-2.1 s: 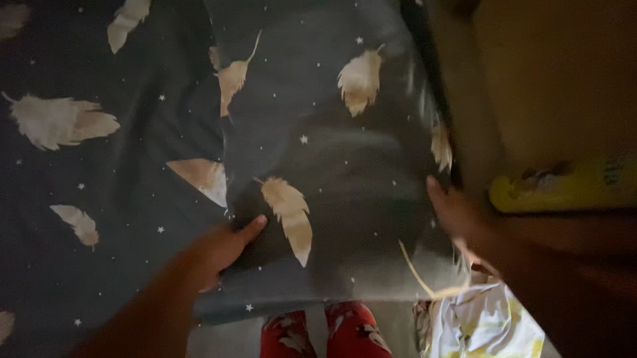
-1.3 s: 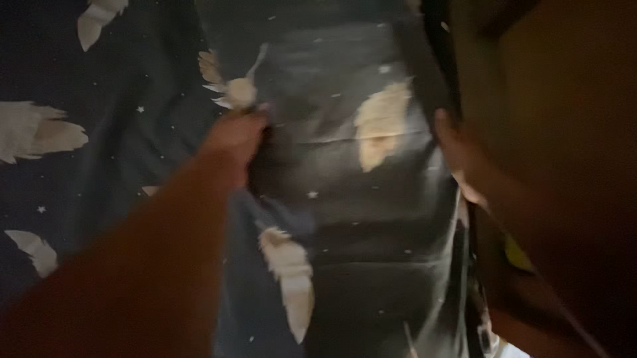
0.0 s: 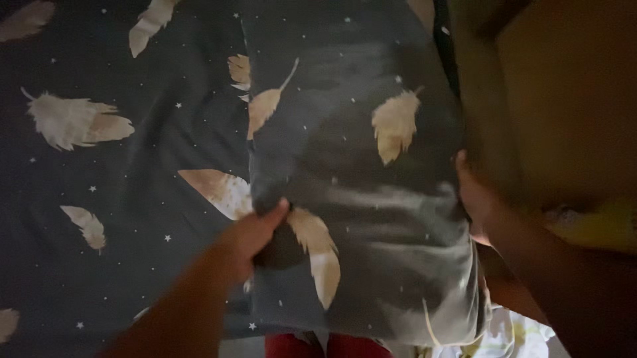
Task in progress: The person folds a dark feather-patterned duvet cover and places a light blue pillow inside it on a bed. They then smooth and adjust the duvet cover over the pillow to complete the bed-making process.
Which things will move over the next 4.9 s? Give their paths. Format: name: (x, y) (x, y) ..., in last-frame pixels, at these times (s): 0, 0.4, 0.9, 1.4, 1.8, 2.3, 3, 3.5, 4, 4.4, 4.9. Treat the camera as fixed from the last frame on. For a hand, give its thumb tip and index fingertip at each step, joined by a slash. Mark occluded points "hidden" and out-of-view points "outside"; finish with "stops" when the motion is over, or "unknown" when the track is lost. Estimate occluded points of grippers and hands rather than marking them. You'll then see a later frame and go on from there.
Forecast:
dark feather-patterned pillow: (356, 154) (350, 152) (347, 176) (272, 304) (272, 304) (272, 304) hidden hidden hidden hidden hidden
left hand: (282, 202)/(260, 227) (282, 261)/(269, 271) (277, 247)/(291, 196) (144, 302)/(143, 243) outside outside outside outside outside outside unknown
right hand: (464, 158)/(452, 182) (448, 180)/(461, 186) (386, 234)/(389, 186) (349, 236)/(374, 188) (189, 243)/(228, 175) outside outside outside outside outside unknown

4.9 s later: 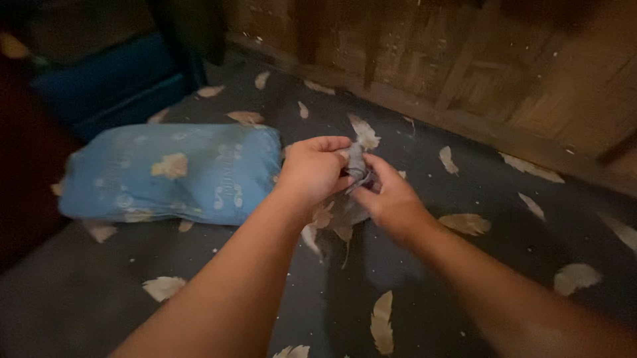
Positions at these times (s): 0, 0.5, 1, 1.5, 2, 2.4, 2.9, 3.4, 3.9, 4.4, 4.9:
dark gray feather-patterned pillowcase: (348, 194) (374, 248) (357, 222) (345, 269) (367, 244) (418, 285) (392, 219) (348, 236) (344, 242) (388, 239) (393, 265)
left hand: (342, 159)/(351, 142) (357, 188)/(366, 152) (237, 182)/(240, 173) (207, 186)/(224, 188) (301, 130)/(290, 116) (388, 214)/(364, 198) (314, 131)/(345, 134) (300, 78)/(343, 101) (259, 78)/(286, 108) (287, 202)/(270, 191) (313, 174)/(334, 180)
right hand: (354, 191)/(357, 162) (400, 196)/(372, 187) (488, 147)/(466, 147) (484, 164)/(495, 146) (369, 217)/(356, 214) (379, 179)/(364, 182) (446, 156)/(455, 113) (373, 249)/(362, 202) (369, 232)/(357, 207) (430, 150)/(424, 150) (418, 213)/(413, 175)

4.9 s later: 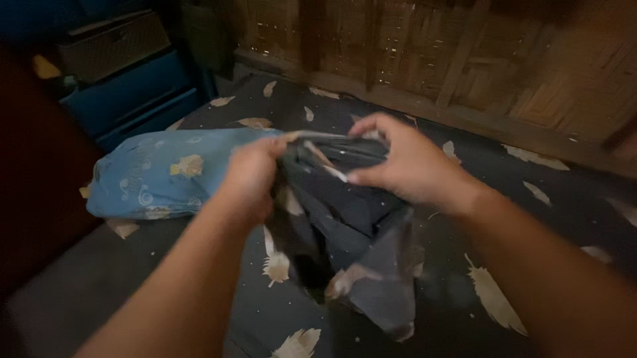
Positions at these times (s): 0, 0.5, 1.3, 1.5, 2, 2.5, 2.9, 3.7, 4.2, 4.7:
dark gray feather-patterned pillowcase: (343, 224) (362, 205) (329, 226) (335, 210) (347, 201) (335, 210) (348, 225) (362, 197) (377, 200) (343, 184)
left hand: (275, 147)/(294, 153) (332, 153)/(330, 152) (294, 114)/(315, 121) (257, 88)/(280, 91) (320, 184)/(282, 155) (238, 188)/(233, 183) (341, 142)/(351, 150) (317, 179)/(319, 173) (332, 137)/(341, 143) (262, 111)/(285, 110)
right hand: (352, 171)/(351, 142) (375, 122)/(358, 114) (337, 176)/(338, 169) (371, 170)/(368, 164) (355, 134)/(342, 123) (411, 125)/(408, 128) (347, 230)/(335, 218) (359, 143)/(355, 136) (414, 127)/(404, 127) (459, 143)/(458, 137)

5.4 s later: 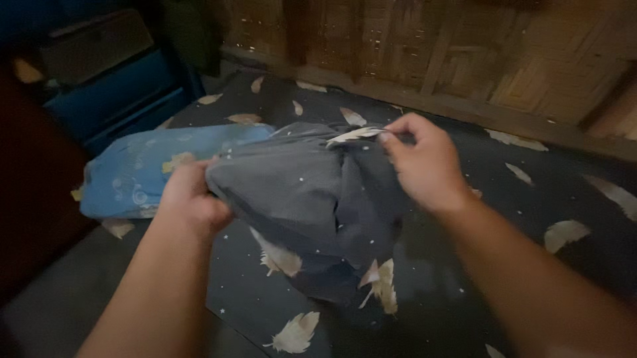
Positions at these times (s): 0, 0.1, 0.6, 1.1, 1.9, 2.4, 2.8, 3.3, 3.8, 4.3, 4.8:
dark gray feather-patterned pillowcase: (318, 204) (322, 205) (356, 195) (335, 203) (346, 193) (346, 195) (350, 205) (333, 191) (347, 185) (354, 199) (355, 203)
left hand: (212, 160)/(235, 152) (226, 154)/(226, 150) (332, 171)/(327, 165) (277, 129)/(284, 131) (304, 135)/(300, 145) (295, 92)/(327, 104) (326, 113)/(332, 112) (284, 92)/(294, 91) (266, 132)/(269, 139) (328, 126)/(321, 137) (301, 136)/(313, 136)
right hand: (386, 139)/(386, 140) (389, 130)/(387, 134) (375, 132)/(371, 127) (419, 134)/(425, 119) (396, 115)/(387, 119) (387, 133)/(384, 116) (367, 133)/(352, 124) (372, 186)/(369, 179) (392, 113)/(402, 113) (376, 119)/(385, 120) (403, 133)/(401, 127)

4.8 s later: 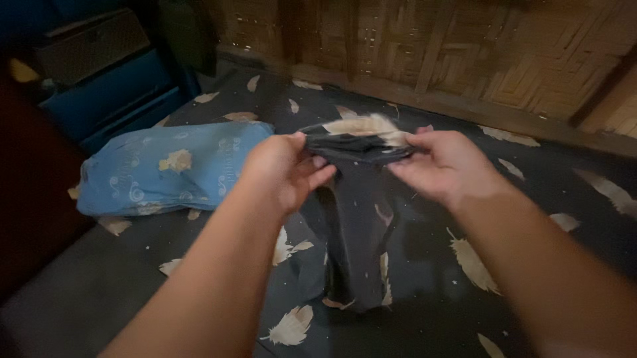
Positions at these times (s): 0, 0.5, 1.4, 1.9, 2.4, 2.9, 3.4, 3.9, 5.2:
dark gray feather-patterned pillowcase: (356, 204) (340, 197) (362, 242) (365, 242) (350, 231) (380, 213) (311, 171) (353, 194) (351, 205)
left hand: (303, 136)/(314, 136) (286, 95)/(297, 97) (309, 259)/(310, 241) (310, 265)/(312, 247) (316, 257)/(316, 230) (354, 158)/(351, 157) (222, 89)/(244, 88) (292, 162)/(296, 151) (320, 161)/(318, 136)
right hand: (405, 134)/(404, 128) (382, 142)/(381, 136) (383, 257)/(379, 253) outside/(382, 329) (346, 220)/(344, 215) (379, 99)/(369, 75) (408, 141)/(396, 141) (364, 125)/(354, 117) (388, 169)/(377, 175)

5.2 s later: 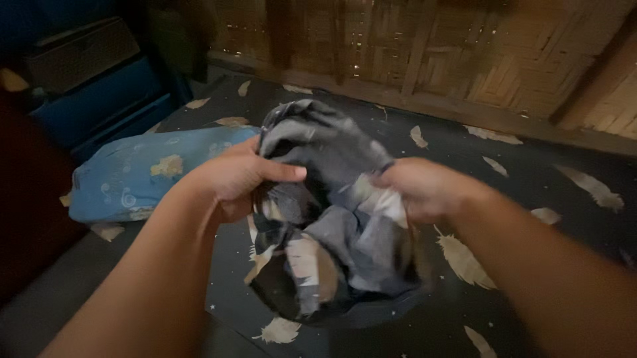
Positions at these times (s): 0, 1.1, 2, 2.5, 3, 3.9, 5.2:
dark gray feather-patterned pillowcase: (333, 214) (320, 165) (336, 217) (328, 224) (317, 215) (323, 214) (331, 220)
left hand: (297, 173)/(298, 147) (247, 171)/(232, 143) (241, 188)/(247, 189) (213, 205)/(234, 203) (197, 196)/(211, 198) (247, 199)/(241, 179) (237, 191)/(249, 182)
right hand: (368, 178)/(358, 184) (418, 130)/(415, 122) (433, 182)/(418, 160) (419, 203)/(412, 181) (415, 173)/(404, 152) (414, 216)/(397, 177) (418, 209)/(409, 194)

